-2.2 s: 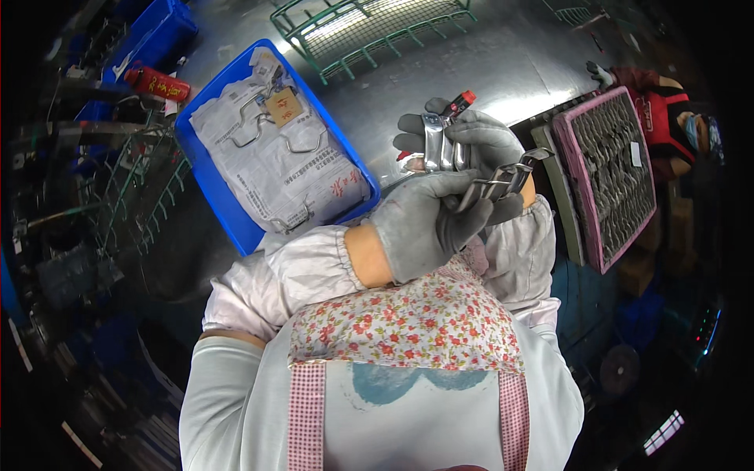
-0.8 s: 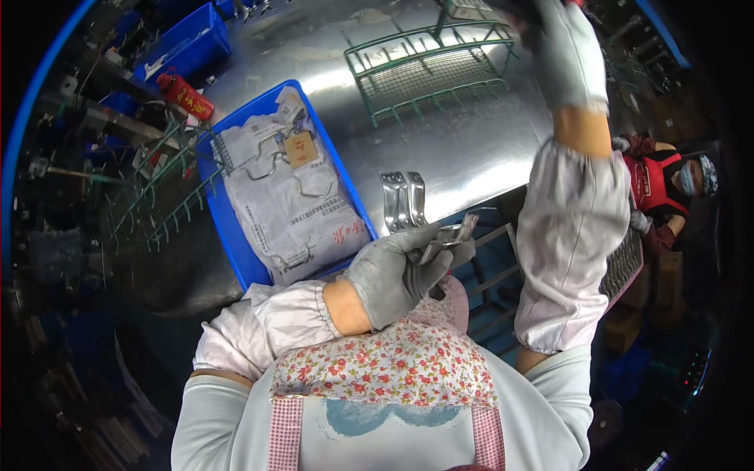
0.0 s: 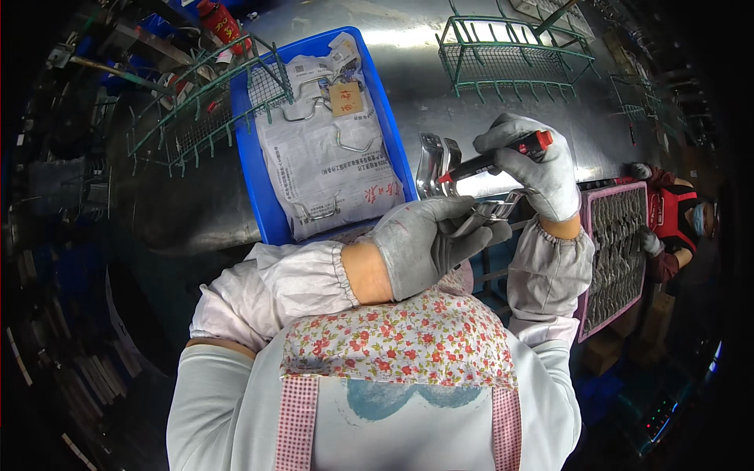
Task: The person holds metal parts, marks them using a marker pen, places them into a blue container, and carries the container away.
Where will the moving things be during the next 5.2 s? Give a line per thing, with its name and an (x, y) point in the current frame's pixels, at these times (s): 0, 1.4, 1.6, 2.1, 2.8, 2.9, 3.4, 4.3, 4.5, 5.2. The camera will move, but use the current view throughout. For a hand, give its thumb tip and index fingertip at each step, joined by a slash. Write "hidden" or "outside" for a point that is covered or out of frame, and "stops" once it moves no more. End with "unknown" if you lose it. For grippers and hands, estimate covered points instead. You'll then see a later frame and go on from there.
red and black marker pen: (495, 159) (463, 144) (436, 149) (454, 211) (418, 271) (407, 272) (432, 248) (419, 242) (403, 242) (397, 248)
bunch of chrome handles: (454, 186) (315, 237) (324, 193) (361, 205) (299, 222) (290, 226) (257, 237) (247, 216) (260, 205) (261, 183)
left hand: (462, 199)/(487, 208) (372, 156)/(367, 111) (366, 160)/(365, 109) (388, 167)/(406, 129) (348, 151)/(373, 121) (343, 154)/(369, 118) (318, 150)/(345, 123) (265, 198)/(267, 191) (273, 196)/(272, 193) (264, 164)/(253, 162)
right hand: (494, 156)/(483, 142) (468, 131)/(456, 113) (411, 165)/(424, 137) (409, 197)/(431, 168) (398, 245)/(397, 236) (387, 248)/(381, 238) (411, 223)/(403, 213) (413, 233)/(415, 223) (392, 236)/(393, 230) (387, 244)/(390, 238)

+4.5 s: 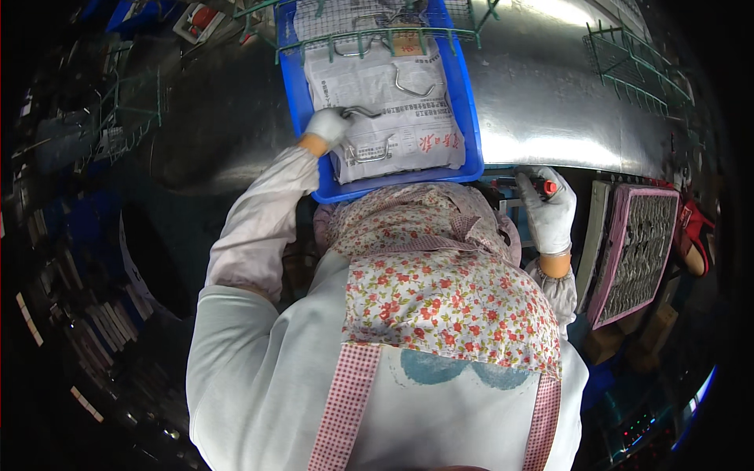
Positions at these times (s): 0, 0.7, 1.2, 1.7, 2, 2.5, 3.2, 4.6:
red and black marker pen: (533, 185) (523, 189) (502, 176) (494, 181) (499, 190) (502, 198) (509, 196) (496, 214)
bunch of chrome handles: (352, 124) (345, 102) (340, 92) stops
left hand: (350, 120)/(344, 117) (335, 86)/(319, 83) (380, 165)/(366, 158) (357, 64)/(348, 69) (359, 67)/(356, 68) (378, 73)/(375, 70) (384, 118)/(379, 104) (300, 27)/(297, 29)
right hand: (521, 177)/(524, 171) (513, 184)/(516, 178) (491, 175)/(494, 164) (488, 183)/(490, 168) (491, 195)/(494, 181) (496, 202)/(498, 186) (504, 202)/(506, 186) (496, 228)/(498, 209)

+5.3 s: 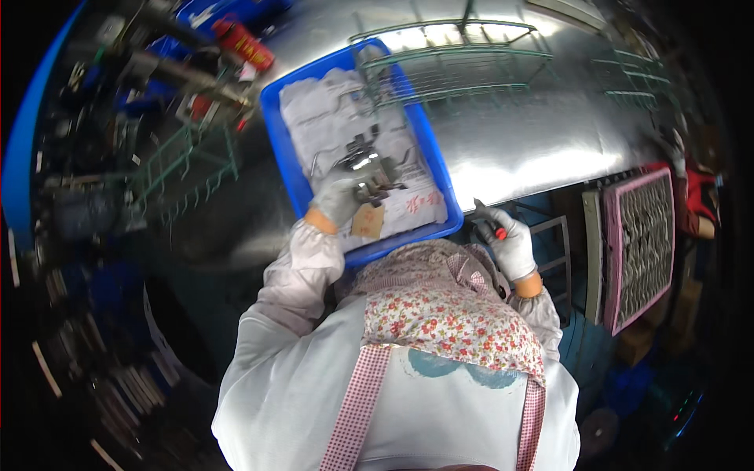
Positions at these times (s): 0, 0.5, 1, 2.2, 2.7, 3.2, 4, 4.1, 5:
red and black marker pen: (490, 220) (456, 163) (463, 148) (471, 151) (511, 184) (536, 152) (486, 144) (488, 131) (487, 272)
bunch of chrome handles: (371, 168) (384, 203) (410, 217) (405, 226) (399, 225) (402, 233) (442, 203) (434, 175) (355, 250)
left hand: (365, 164)/(379, 158) (297, 170)/(405, 163) (413, 250)/(444, 210) (427, 281)/(441, 243) (420, 282)/(430, 255) (423, 263)/(424, 246) (346, 215)/(361, 199) (382, 241)/(385, 216) (376, 301)/(395, 276)
right hand: (479, 225)/(479, 211) (440, 197)/(444, 168) (460, 155)/(451, 133) (469, 153)/(461, 132) (511, 168)/(508, 147) (530, 158)/(525, 120) (481, 140)/(482, 127) (486, 128)/(489, 114) (512, 280)/(518, 240)

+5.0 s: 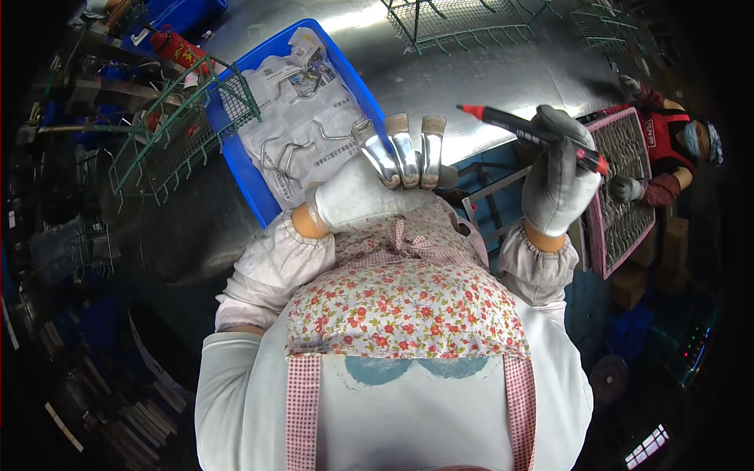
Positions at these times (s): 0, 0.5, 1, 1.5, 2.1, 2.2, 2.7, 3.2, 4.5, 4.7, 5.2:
red and black marker pen: (533, 135) (528, 159) (477, 151) (390, 140) (346, 148) (335, 156) (350, 108) (297, 115) (291, 90) (350, 181) (299, 233)
bunch of chrome handles: (403, 151) (384, 152) (384, 174) (368, 189) (355, 217) (352, 223) (345, 208) (317, 210) (296, 223) (290, 225) (283, 230)
left hand: (429, 200)/(444, 170) (416, 209)/(430, 184) (410, 237)/(421, 203) (385, 251)/(408, 209) (371, 262)/(406, 250) (369, 262)/(401, 253) (303, 192)/(328, 172) (324, 230)/(364, 197) (314, 243)/(345, 237) (305, 244)/(336, 236) (298, 246)/(327, 244)
right hand: (555, 133)/(548, 108) (537, 149)/(536, 127) (477, 138)/(475, 121) (380, 129)/(378, 112) (380, 119)/(331, 140) (357, 157)/(325, 148) (330, 146)/(327, 105) (332, 143)/(292, 132) (320, 89)/(304, 93) (371, 171)/(352, 131) (307, 227)/(282, 203)

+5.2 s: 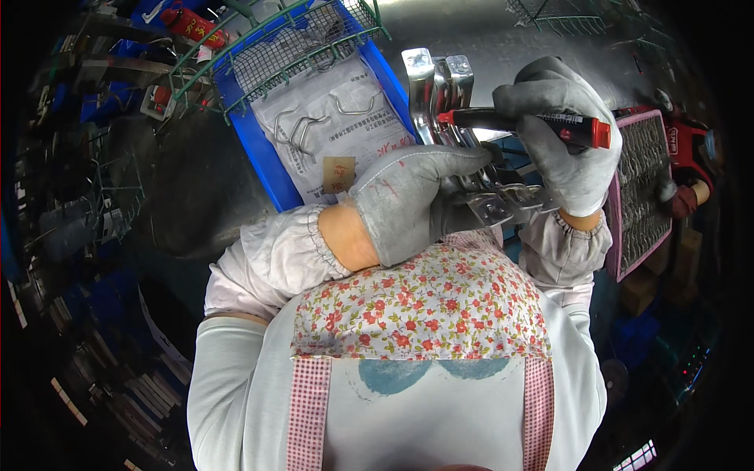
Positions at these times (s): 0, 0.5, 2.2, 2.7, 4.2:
red and black marker pen: (524, 124) (493, 121) (470, 100) (546, 77) (537, 144)
bunch of chrome handles: (454, 135) (443, 135) (422, 131) (413, 132) (370, 138)
left hand: (478, 150)/(495, 156) (464, 151)/(485, 156) (439, 146)/(476, 161) (430, 149)/(461, 162) (372, 132)/(379, 66)
right hand: (531, 120)/(515, 92) (492, 115)/(482, 95) (489, 70)/(479, 50) (566, 72)/(556, 53) (525, 124)/(522, 103)

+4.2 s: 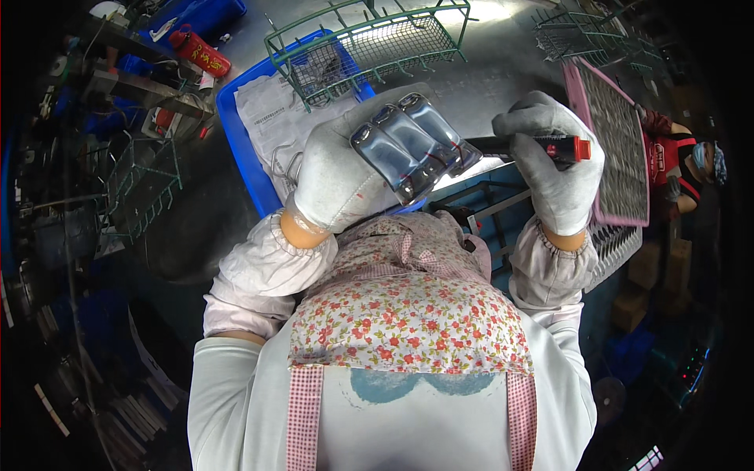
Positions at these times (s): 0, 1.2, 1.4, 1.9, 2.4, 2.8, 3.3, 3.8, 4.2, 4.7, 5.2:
red and black marker pen: (524, 147) (490, 173) (491, 190) (466, 192) (451, 228) (500, 252) (485, 228) (509, 213) (496, 200) (485, 204) (491, 200)
bunch of chrome handles: (412, 147) (380, 183) (367, 186) (373, 175) (351, 181) (300, 186) (277, 182) (291, 207) (308, 213) (332, 211) (332, 211)
left hand: (421, 140)/(414, 96) (382, 147)/(395, 128) (374, 151)/(394, 136) (368, 170)/(370, 124) (346, 170)/(351, 117) (310, 173)/(314, 131) (306, 182)/(319, 150) (293, 195)/(295, 193) (307, 205)/(298, 205) (281, 117)/(263, 113) (272, 102)/(265, 106)
right hand: (515, 136)/(513, 121) (480, 153)/(479, 140) (488, 166)/(486, 154) (415, 181)/(418, 164) (426, 207)/(422, 197) (505, 241)/(498, 223) (508, 213)/(494, 198) (531, 194)/(517, 192) (506, 181)/(498, 178) (494, 188)/(492, 189) (498, 186)/(494, 184)

